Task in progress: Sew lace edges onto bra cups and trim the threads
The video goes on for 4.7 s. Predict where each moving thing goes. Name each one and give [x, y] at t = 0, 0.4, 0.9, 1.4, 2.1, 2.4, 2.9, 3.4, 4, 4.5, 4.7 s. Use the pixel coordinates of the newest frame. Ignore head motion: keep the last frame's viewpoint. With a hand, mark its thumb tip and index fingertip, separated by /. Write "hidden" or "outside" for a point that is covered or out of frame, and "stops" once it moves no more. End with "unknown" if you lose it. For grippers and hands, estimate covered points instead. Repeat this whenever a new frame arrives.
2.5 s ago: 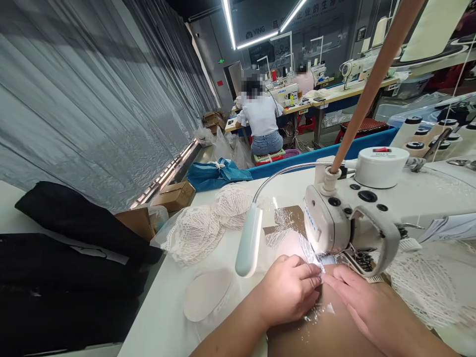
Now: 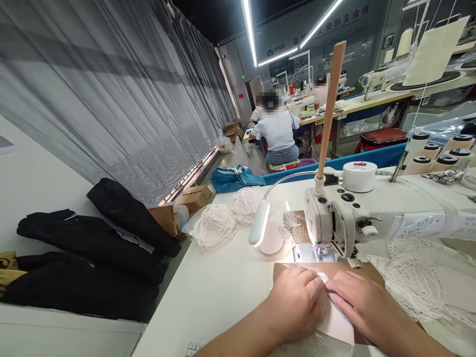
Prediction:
pale bra cup with white lace: [329, 312] [322, 301] [313, 291] [312, 288] stops
left hand: [322, 298]/[324, 286] [323, 289]/[320, 263] [313, 281]/[319, 260] [315, 281]/[310, 279] [310, 279]/[314, 277] [313, 290]/[323, 279] [311, 284]/[317, 277] [315, 274]/[314, 271] [310, 266]/[310, 271] stops
right hand: [335, 292]/[334, 301] [333, 280]/[324, 279] [335, 276]/[324, 273] [333, 274]/[325, 274] [338, 284]/[327, 285] [330, 277]/[326, 279] [330, 276]/[325, 286] [334, 278]/[324, 284] [335, 275]/[327, 284] [339, 277]/[321, 274] [342, 278]/[323, 277]

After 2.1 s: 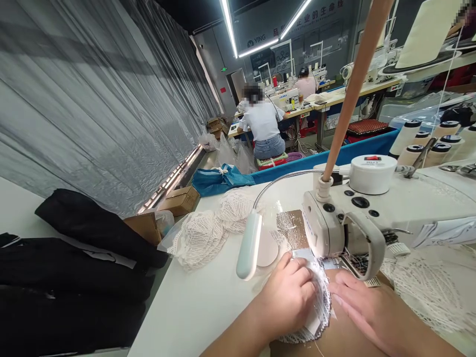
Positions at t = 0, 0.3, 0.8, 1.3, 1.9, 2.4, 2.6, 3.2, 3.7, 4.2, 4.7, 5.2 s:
pale bra cup with white lace: [316, 300] [315, 304] [316, 304] [316, 305] [314, 305] [316, 303] [316, 303] [316, 303] [314, 303] [316, 303] [318, 301] [304, 296]
left hand: [313, 295]/[318, 292] [318, 309]/[328, 294] [316, 302]/[322, 291] [318, 287]/[317, 283] [312, 277]/[312, 283] [312, 278]/[313, 286] [311, 277]/[313, 285] [312, 274]/[318, 280] [308, 269]/[310, 277] [321, 291]/[323, 289] [318, 292]/[322, 281] [292, 276]/[286, 277]
right hand: [344, 295]/[332, 296] [335, 289]/[329, 289] [335, 288]/[330, 300] [340, 289]/[328, 296] [342, 287]/[332, 296] [346, 289]/[324, 285] [350, 291]/[327, 289] [350, 292]/[325, 285] [356, 288]/[326, 273] [352, 288]/[328, 272] [346, 295]/[324, 286] [337, 303]/[321, 297]

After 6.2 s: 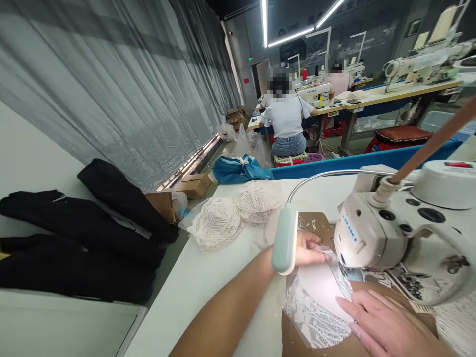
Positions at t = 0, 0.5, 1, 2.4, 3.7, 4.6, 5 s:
pale bra cup with white lace: [321, 296] [322, 296] [323, 299] [321, 291] [325, 291] [322, 279] [320, 276]
left hand: [332, 263]/[325, 248] [323, 256]/[335, 240] [321, 259]/[324, 262] [325, 289]/[321, 283] [327, 280]/[328, 270] [325, 278]/[321, 268] [308, 314]/[285, 303]

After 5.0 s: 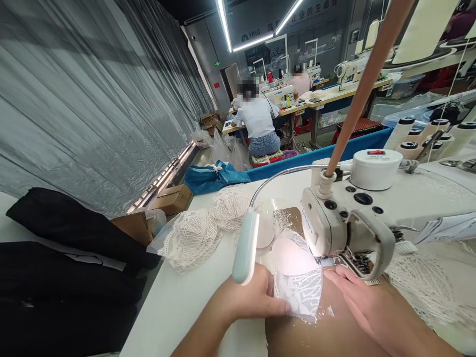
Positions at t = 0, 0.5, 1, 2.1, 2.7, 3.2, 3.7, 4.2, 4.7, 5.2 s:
pale bra cup with white lace: [297, 272] [300, 264] [301, 263] [300, 261] [298, 260] [298, 260] [300, 259] [293, 249] [285, 242] [301, 274]
left hand: [287, 315]/[264, 310] [310, 285]/[305, 292] [314, 292]/[316, 283] [302, 299]/[319, 288] [313, 306]/[324, 304] [313, 311]/[325, 306] [315, 294]/[324, 277] [309, 289]/[321, 270] [305, 277]/[316, 262] [318, 324]/[307, 281]
right hand: [352, 287]/[323, 269] [349, 287]/[321, 271] [354, 293]/[318, 279] [356, 313]/[326, 307] [356, 324]/[330, 320] [354, 314]/[326, 310] [363, 322]/[335, 319] [359, 299]/[321, 281] [356, 288]/[323, 270] [350, 288]/[325, 272]

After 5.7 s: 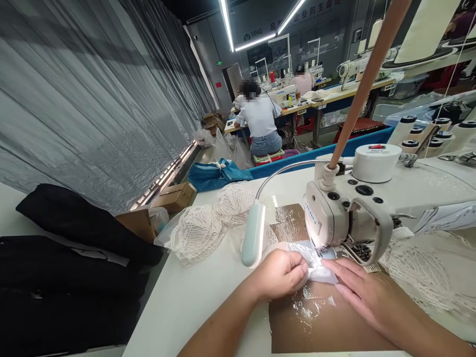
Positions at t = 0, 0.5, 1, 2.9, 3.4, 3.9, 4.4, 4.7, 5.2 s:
pale bra cup with white lace: [306, 263] [306, 269] [309, 270] [281, 246] [317, 325] [316, 348] outside outside outside
dark thread snips: hidden outside hidden hidden hidden [374, 323] [345, 317] [345, 318] [361, 322]
left hand: [310, 269]/[299, 281] [312, 282]/[307, 290] [323, 288]/[325, 278] [299, 265]/[303, 262] [319, 313]/[307, 265] [325, 314]/[320, 302] [329, 333]/[325, 318] [333, 337]/[329, 327] [329, 341]/[324, 326]
right hand: [345, 279]/[323, 263] [336, 288]/[347, 303] [352, 298]/[347, 313] unknown

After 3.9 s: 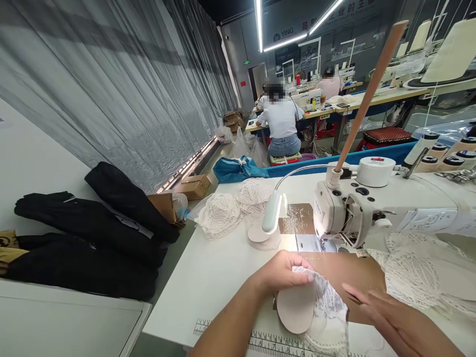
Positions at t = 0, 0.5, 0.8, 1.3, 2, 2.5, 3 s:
pale bra cup with white lace: [308, 305] [308, 315] [307, 318] [310, 316] [315, 312] [322, 303] [324, 294]
dark thread snips: [358, 298] [335, 290] [335, 290] [348, 297] [357, 332] [355, 291] [360, 267]
left hand: [318, 283]/[316, 278] [320, 293]/[319, 289] [322, 297]/[321, 295] [319, 301]/[317, 293] [305, 290]/[306, 300] [297, 280]/[306, 266] [296, 264]/[299, 250]
right hand: [358, 309]/[335, 286] [327, 292]/[314, 277] [326, 294]/[313, 282] [330, 295]/[337, 307] [349, 310]/[342, 317] [342, 287]/[344, 292] [356, 301]/[347, 275]

